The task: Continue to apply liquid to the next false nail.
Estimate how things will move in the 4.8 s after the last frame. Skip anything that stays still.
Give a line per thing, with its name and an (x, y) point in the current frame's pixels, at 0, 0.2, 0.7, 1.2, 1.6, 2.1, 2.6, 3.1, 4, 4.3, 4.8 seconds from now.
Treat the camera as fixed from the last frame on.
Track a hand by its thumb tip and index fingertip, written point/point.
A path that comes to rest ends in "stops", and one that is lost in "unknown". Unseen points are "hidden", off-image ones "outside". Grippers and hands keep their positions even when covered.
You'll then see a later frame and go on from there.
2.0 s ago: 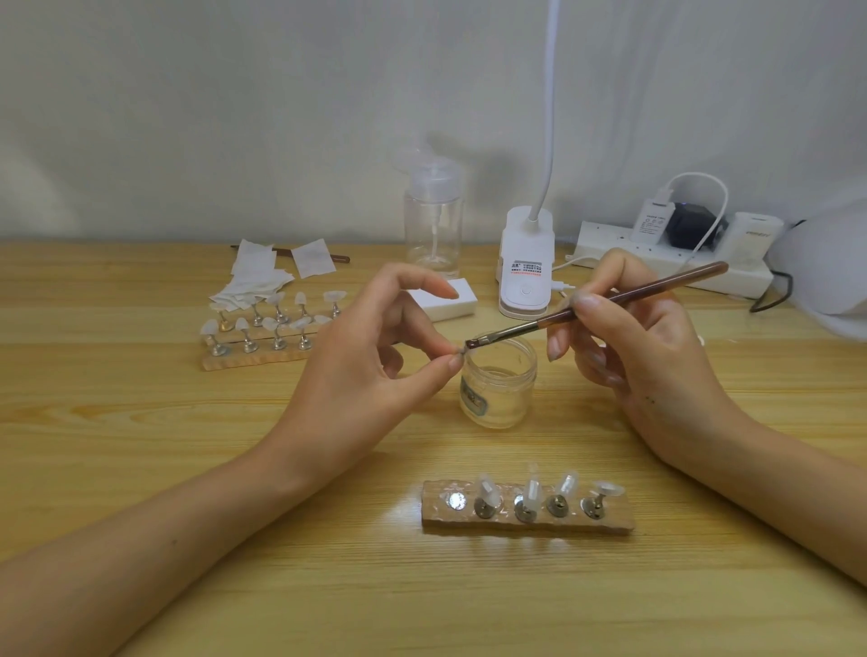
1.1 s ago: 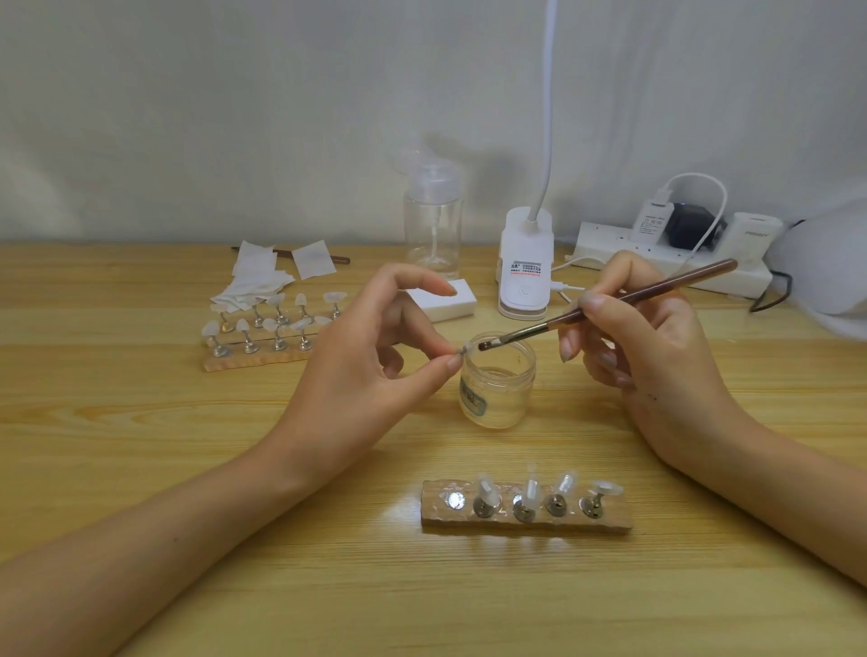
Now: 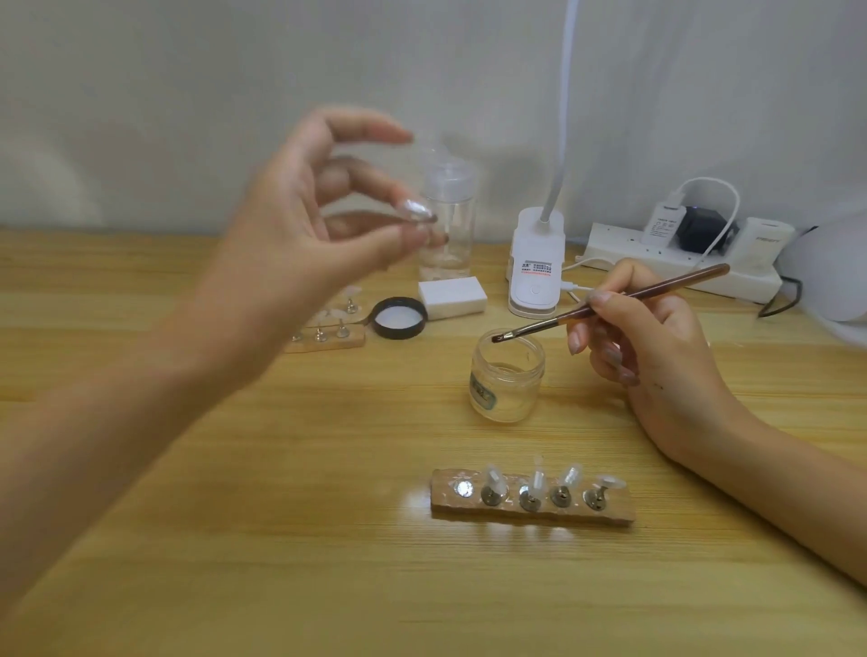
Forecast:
brown-handled nail brush: (611, 303) (610, 301) (608, 302) (610, 301) (610, 300) (616, 297) (621, 296) (608, 304) (605, 307) (602, 310) (594, 310)
false nail on metal stand: (419, 215) (446, 340) (468, 477) (431, 451) stops
false nail on metal stand: (493, 488) (493, 488) (493, 488) (460, 458) (461, 455) (439, 422) (463, 315) (473, 345) stops
cardboard strip holding nail stands: (531, 497) (531, 497) (531, 497) (498, 473) stops
left hand: (434, 233)/(410, 137) (476, 355)/(454, 214) (475, 486)/(486, 353) (470, 483)/(475, 330) (475, 464)/(517, 339) (468, 412)/(556, 345) (472, 317)/(443, 218) (474, 350)/(445, 219) (478, 344)/(458, 226) (482, 343)/(458, 231) (476, 345)/(458, 250)
right hand: (587, 290)/(602, 308) (586, 289)/(598, 307) (585, 289)/(600, 308) (589, 286)/(604, 305) (590, 286)/(604, 305) (602, 285)/(610, 306) (611, 283)/(624, 302) (593, 291)/(604, 309) (582, 287)/(599, 311) (580, 290)/(593, 311) (578, 291)/(589, 312)

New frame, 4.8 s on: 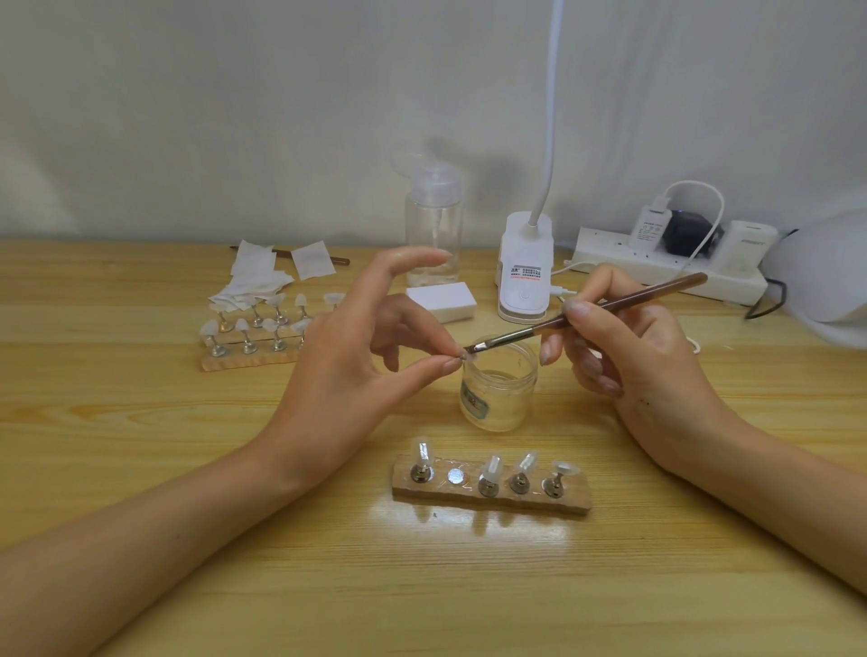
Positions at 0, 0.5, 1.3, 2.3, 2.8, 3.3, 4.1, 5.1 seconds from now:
brown-handled nail brush: (587, 314) (595, 311) (590, 314) (600, 310) (602, 313) stops
left hand: (466, 352)/(447, 255) (466, 352)/(456, 262) (471, 375)/(463, 284) (474, 381)/(462, 285) stops

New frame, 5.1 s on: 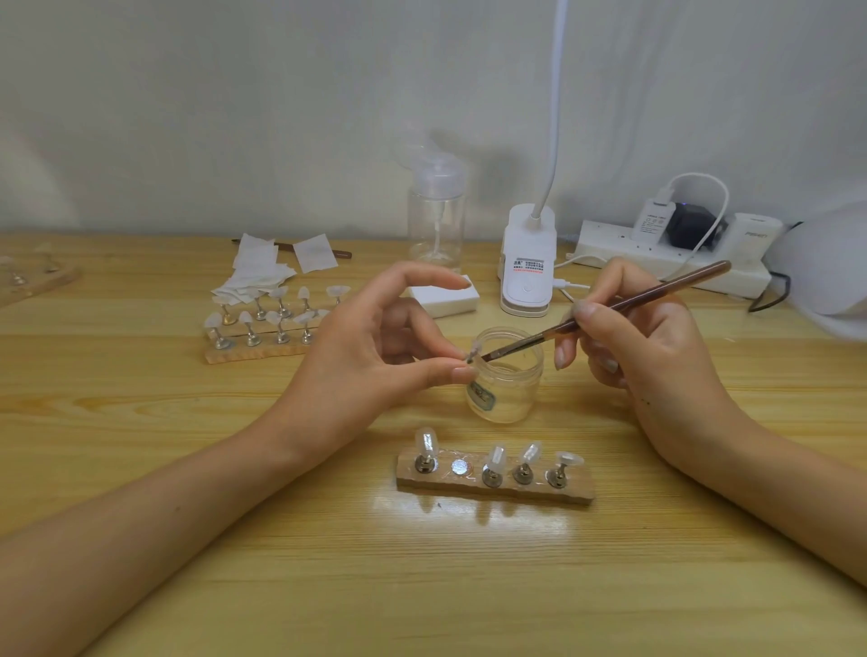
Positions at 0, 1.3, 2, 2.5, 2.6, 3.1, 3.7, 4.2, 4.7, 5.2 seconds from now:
left hand: (477, 373)/(468, 282) (466, 351)/(467, 280) stops
right hand: (578, 299)/(589, 314) (578, 290)/(594, 310) (578, 293)/(593, 312) (581, 289)/(591, 310) (574, 286)/(592, 310) (573, 291)/(592, 311) (571, 289)/(589, 309) (570, 288)/(594, 310) (585, 283)/(603, 309) (580, 289)/(595, 313)

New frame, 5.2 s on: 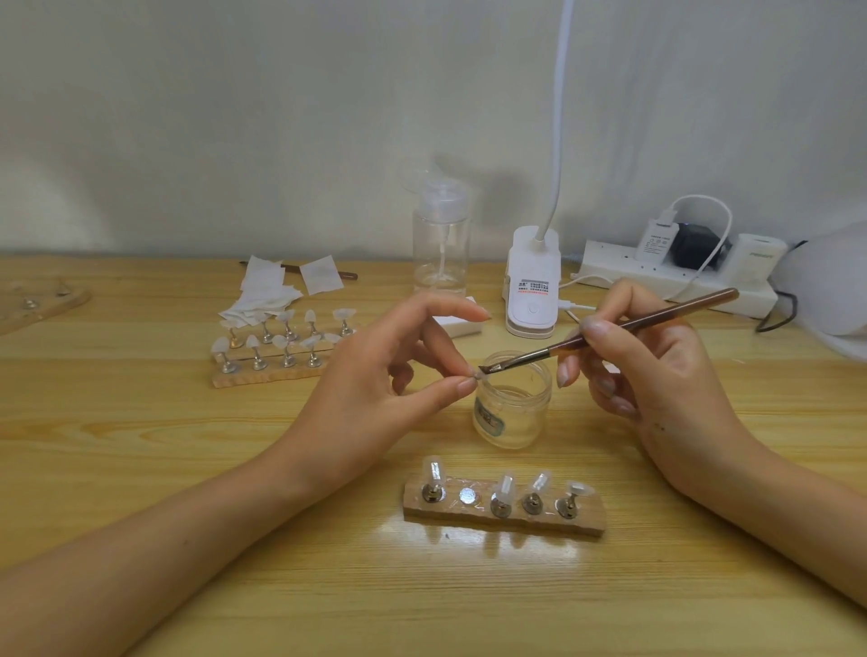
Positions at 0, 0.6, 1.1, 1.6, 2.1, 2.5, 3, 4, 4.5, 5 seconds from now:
left hand: (478, 372)/(485, 310) (475, 372)/(484, 312) (477, 372)/(465, 249) (474, 371)/(473, 265) (477, 372)/(470, 260) (477, 372)/(473, 264) (474, 371)/(471, 269) (472, 374)/(471, 281) (473, 374)/(475, 287) (474, 372)/(475, 288)

